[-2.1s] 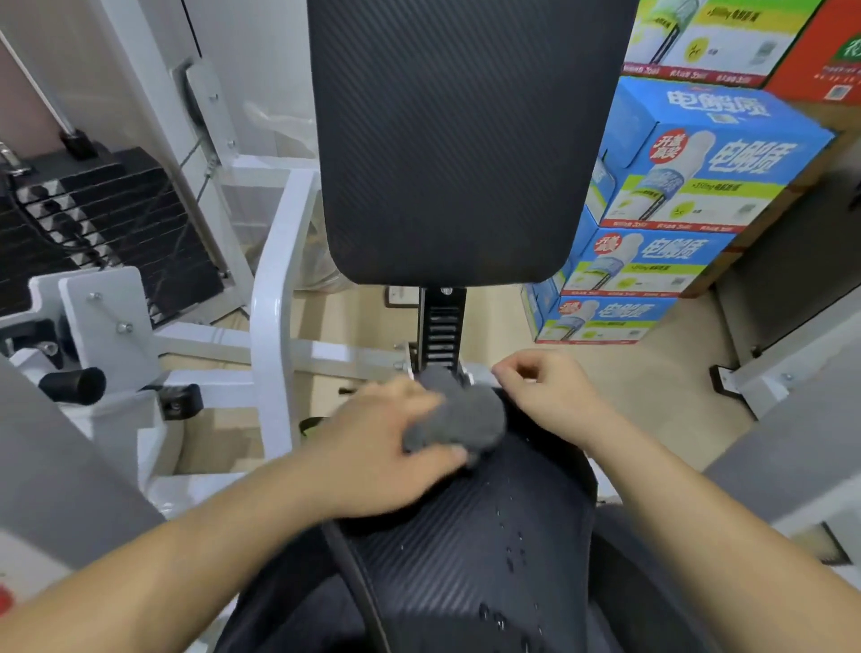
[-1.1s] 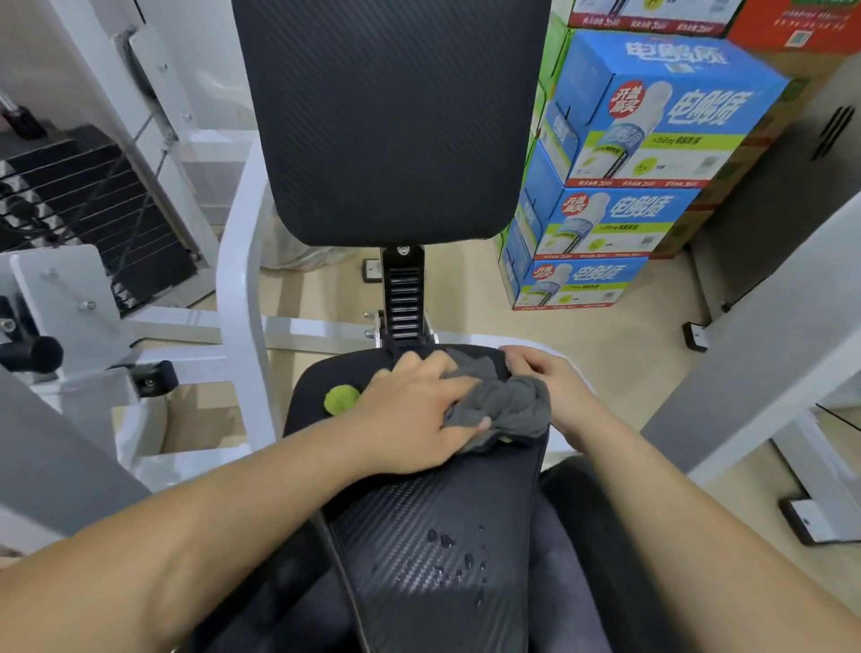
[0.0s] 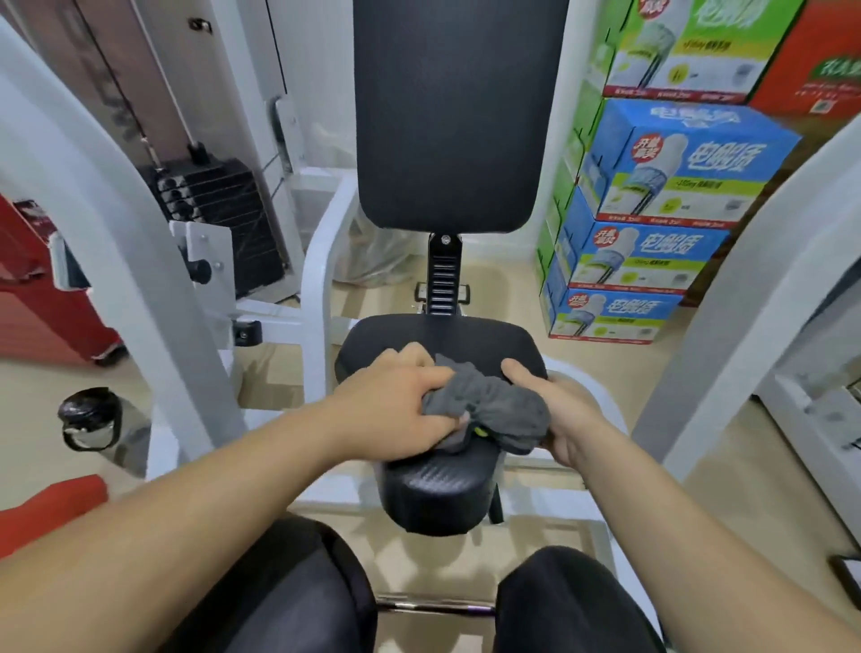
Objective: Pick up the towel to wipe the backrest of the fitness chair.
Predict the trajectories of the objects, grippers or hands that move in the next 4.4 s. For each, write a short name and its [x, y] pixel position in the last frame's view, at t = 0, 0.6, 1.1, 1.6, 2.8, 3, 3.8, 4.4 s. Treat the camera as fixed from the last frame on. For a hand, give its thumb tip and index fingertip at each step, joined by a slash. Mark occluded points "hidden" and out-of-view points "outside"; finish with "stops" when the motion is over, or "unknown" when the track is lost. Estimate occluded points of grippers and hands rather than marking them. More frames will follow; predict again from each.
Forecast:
gray and green towel: [478, 403] [483, 387] [465, 367] [411, 320] [379, 370] [376, 366] [462, 315] [484, 317]
left hand: [462, 413]/[454, 410] [470, 392]/[463, 374] [459, 378]/[459, 362] [401, 321]/[399, 309] [374, 375]/[377, 351] [374, 376]/[373, 344] [456, 308]/[458, 324] [501, 319]/[470, 311]
right hand: [503, 364]/[505, 384] [508, 373]/[533, 369] [506, 385]/[512, 400] [469, 346]/[484, 369] [421, 345]/[457, 365] [406, 341]/[428, 356] [464, 336]/[493, 351] [497, 348]/[509, 327]

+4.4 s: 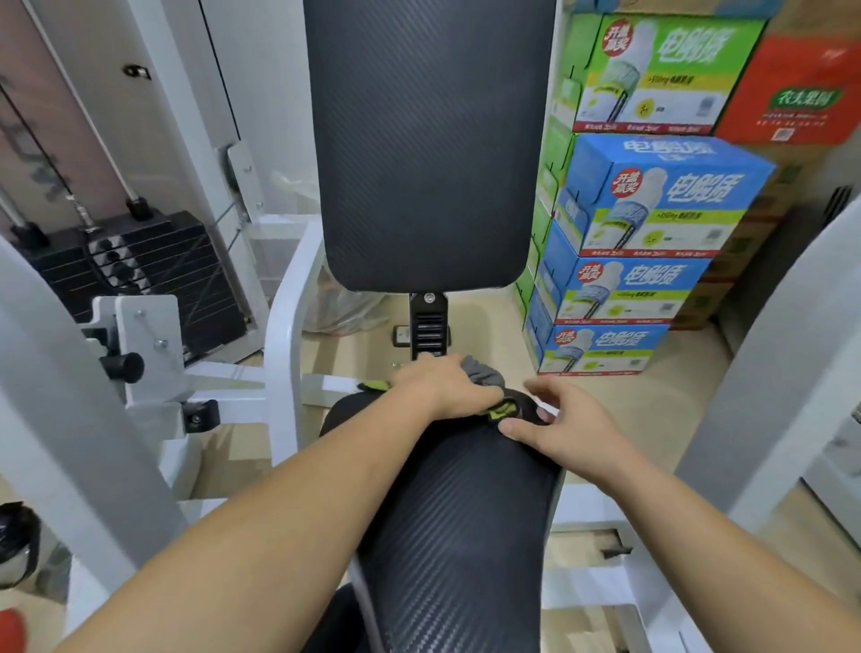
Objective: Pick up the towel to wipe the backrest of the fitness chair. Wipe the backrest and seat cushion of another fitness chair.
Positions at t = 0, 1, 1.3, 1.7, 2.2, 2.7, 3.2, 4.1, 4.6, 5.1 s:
gray and green towel: [484, 385] [544, 544] [558, 506] [490, 629] outside [457, 635] [453, 429] hidden hidden hidden
left hand: [506, 390]/[466, 375] [469, 501]/[477, 457] [462, 518]/[466, 474] [383, 498]/[405, 464] outside/[449, 542] [411, 648]/[409, 575] [440, 416]/[438, 407] unknown
right hand: [506, 427]/[516, 398] [510, 554]/[547, 491] [552, 492]/[567, 478] outside/[484, 596] [468, 513]/[451, 422] [535, 458]/[509, 450] [529, 452]/[533, 472] unknown

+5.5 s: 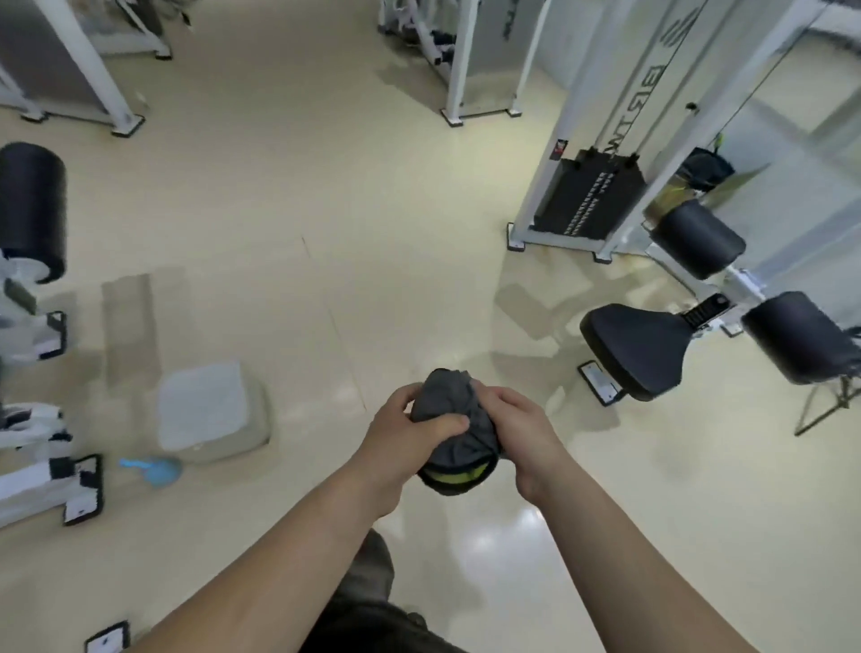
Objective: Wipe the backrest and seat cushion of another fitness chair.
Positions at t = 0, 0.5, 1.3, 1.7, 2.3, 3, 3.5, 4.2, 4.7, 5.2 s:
gray and green towel: [455, 431] [632, 310] [690, 292] [668, 321] [692, 325] [699, 330] [666, 325] [639, 314] [649, 335] [661, 376]
left hand: [470, 423]/[446, 393] [673, 293]/[630, 306] [684, 304]/[692, 280] [661, 326]/[673, 314] [685, 329]/[700, 316] [696, 331]/[707, 320] [658, 327]/[675, 317] [634, 319]/[639, 303] [642, 337]/[653, 321] [641, 376]/[673, 371]
right hand: [471, 382]/[462, 400] [672, 290]/[650, 301] [713, 316]/[705, 324] [689, 336]/[690, 343] [678, 345]/[680, 350] [676, 348]/[675, 354] [677, 347]/[675, 353] [672, 342]/[677, 356] [681, 374]/[674, 363] [693, 387]/[685, 386]

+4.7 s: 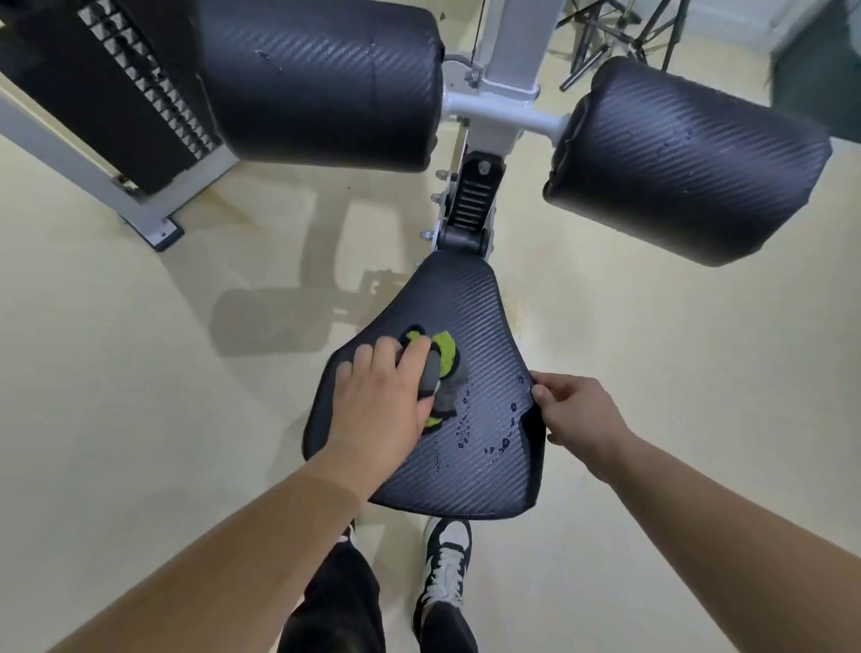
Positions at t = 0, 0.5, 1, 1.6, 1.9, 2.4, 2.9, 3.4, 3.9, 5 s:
gray and green towel: [433, 376] [521, 481] [409, 444] [393, 420] [354, 414] [432, 264] [370, 326] [322, 368] [300, 454] [560, 469]
left hand: [427, 391]/[416, 339] [491, 506]/[531, 452] [394, 482]/[400, 417] [381, 455]/[380, 391] [357, 441]/[337, 390] [433, 251]/[429, 221] [363, 314]/[367, 283] [318, 386]/[306, 338] [309, 465]/[262, 446] [463, 439]/[450, 370]
right hand: [536, 391]/[511, 386] [571, 405]/[555, 405] [526, 384]/[515, 369] [498, 382]/[524, 402] [461, 319]/[486, 291] [436, 323]/[475, 284] [437, 317]/[483, 271] [432, 316]/[472, 275] [482, 400]/[521, 392] [539, 450]/[560, 433]

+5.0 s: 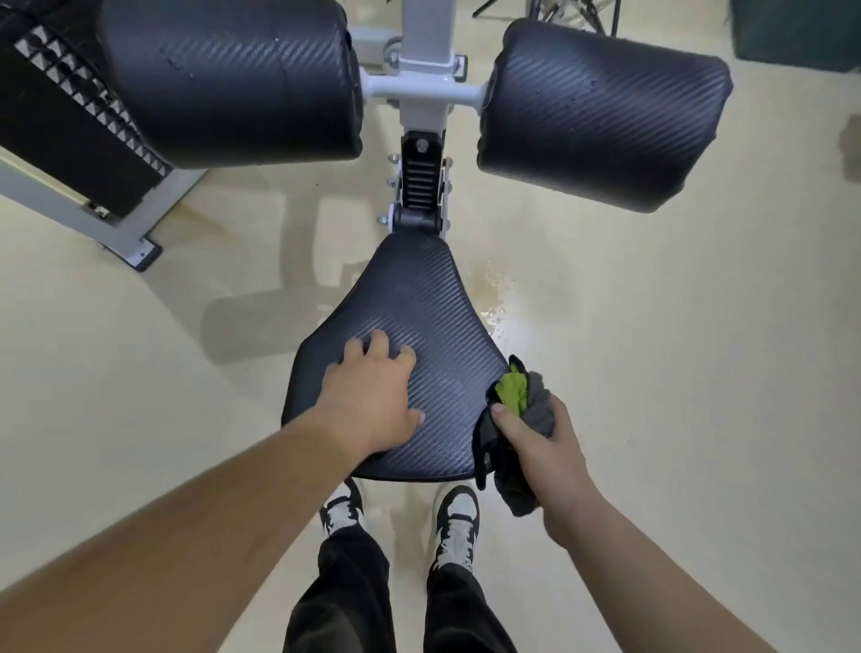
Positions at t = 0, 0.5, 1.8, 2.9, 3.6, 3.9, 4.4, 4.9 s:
gray and green towel: [517, 424] [450, 275] [341, 473] outside outside outside outside outside
left hand: [425, 409]/[408, 347] [422, 374]/[414, 297] [246, 478]/[269, 400] outside outside outside outside outside
right hand: [494, 409]/[516, 391] [439, 267]/[453, 257] [345, 462]/[344, 461] outside [308, 21]/[338, 16] [332, 52]/[328, 51] [323, 53]/[313, 49] [329, 55]/[337, 86]

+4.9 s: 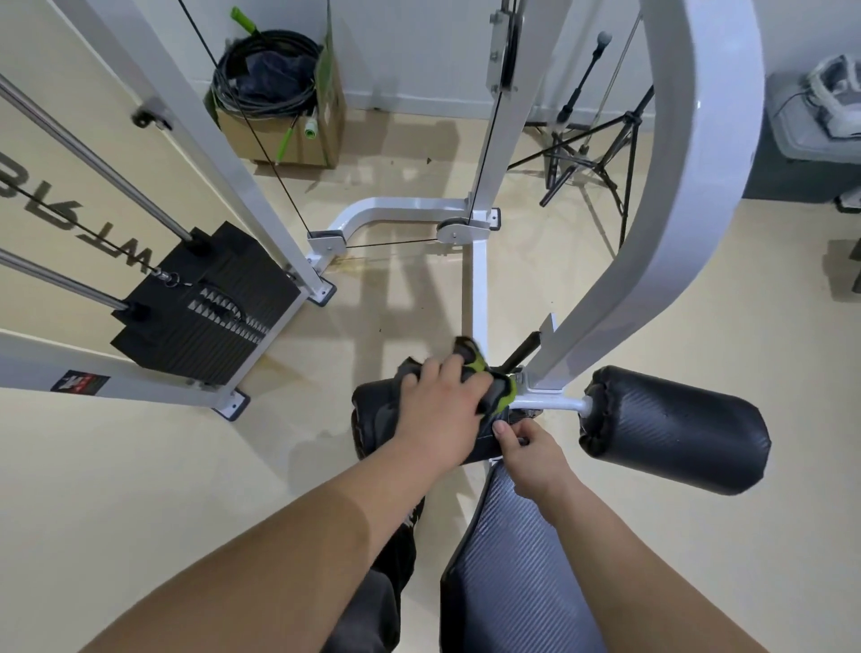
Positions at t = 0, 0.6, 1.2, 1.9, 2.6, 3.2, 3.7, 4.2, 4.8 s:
gray and green towel: [474, 382] [462, 377] [454, 374] [422, 392] [394, 400] [394, 388] [386, 394] [412, 398] [430, 380]
left hand: [478, 407]/[486, 372] [459, 398]/[466, 365] [452, 397]/[460, 366] [420, 418]/[424, 383] [399, 430]/[399, 400] [403, 406]/[395, 382] [394, 418]/[387, 388] [419, 437]/[417, 400] [438, 410]/[433, 375]
right hand: [497, 420]/[506, 446] [495, 402]/[495, 401] [486, 390]/[491, 400] [495, 423]/[510, 442] [500, 428]/[503, 433] [501, 416]/[506, 406] [498, 443]/[498, 447] [493, 439]/[496, 442] [500, 415]/[500, 437]

